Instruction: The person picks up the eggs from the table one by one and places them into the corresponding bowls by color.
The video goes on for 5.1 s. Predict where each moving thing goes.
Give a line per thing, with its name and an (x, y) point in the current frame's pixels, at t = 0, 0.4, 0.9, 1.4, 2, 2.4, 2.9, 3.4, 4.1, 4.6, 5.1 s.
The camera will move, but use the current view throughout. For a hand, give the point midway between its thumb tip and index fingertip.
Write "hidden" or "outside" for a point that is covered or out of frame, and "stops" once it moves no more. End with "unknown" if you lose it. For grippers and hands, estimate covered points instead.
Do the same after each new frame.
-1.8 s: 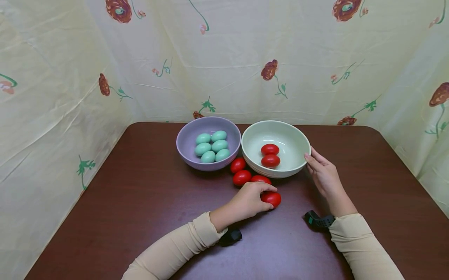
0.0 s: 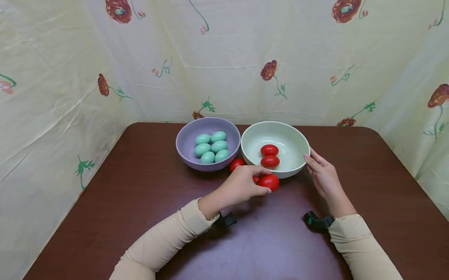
red egg: (268, 183) (270, 167) (272, 155) (268, 148) (263, 150) (265, 153) (263, 157) (264, 158) (258, 151) stops
left hand: (271, 183) (272, 168) (274, 155) (269, 147) (265, 149) (266, 153) (264, 157) (266, 157) (250, 167) (261, 180) (265, 184)

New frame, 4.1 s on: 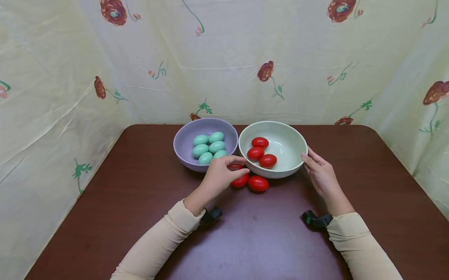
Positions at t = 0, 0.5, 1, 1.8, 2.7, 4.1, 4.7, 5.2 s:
red egg: (258, 184) (258, 184) (258, 183) (261, 186) (261, 187) (269, 176) (269, 157) (270, 146)
left hand: (248, 167) (259, 181) (263, 184) (264, 187) (263, 188) (268, 175) (269, 155) (271, 143)

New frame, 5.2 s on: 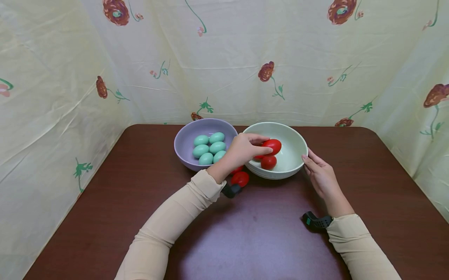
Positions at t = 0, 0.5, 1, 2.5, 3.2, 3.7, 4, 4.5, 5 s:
left hand: (271, 144) (274, 139) (276, 140) (275, 152) (272, 146) (249, 145) (242, 156) (242, 170) (241, 174)

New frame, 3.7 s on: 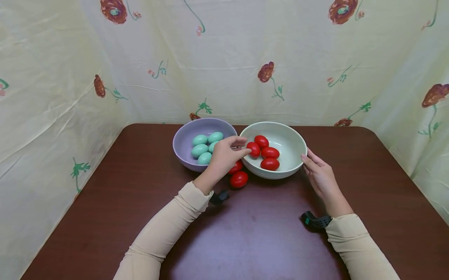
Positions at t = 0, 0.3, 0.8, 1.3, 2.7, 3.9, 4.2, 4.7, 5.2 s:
red egg: (239, 180) (239, 180) (239, 180) (240, 179) (243, 182) (248, 176) (250, 170) (252, 159) (256, 154)
left hand: (249, 145) (241, 156) (241, 170) (240, 175) (243, 181) (248, 175) (251, 170) (252, 157) (257, 153)

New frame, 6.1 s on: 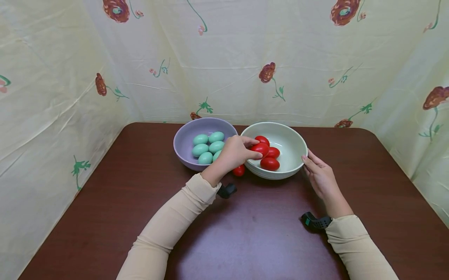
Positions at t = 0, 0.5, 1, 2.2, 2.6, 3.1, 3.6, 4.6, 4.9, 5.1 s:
red egg: (258, 151) (259, 152) (259, 154) (263, 159) stops
left hand: (260, 149) (261, 150) (262, 152) (266, 159) (266, 160) (266, 152) (255, 156) (241, 168) stops

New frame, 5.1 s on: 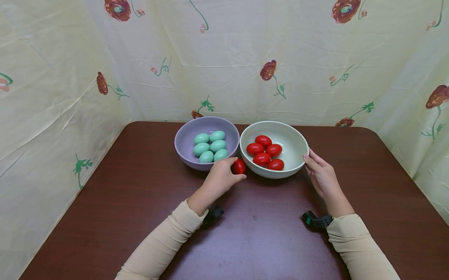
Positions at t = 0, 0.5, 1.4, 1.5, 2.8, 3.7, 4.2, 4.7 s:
red egg: (239, 166) (240, 167) (240, 169) (240, 169) (238, 168) (246, 160) (261, 152) (272, 148)
left hand: (242, 170) (245, 171) (242, 170) (242, 170) (240, 169) (248, 158) (263, 149) (274, 146)

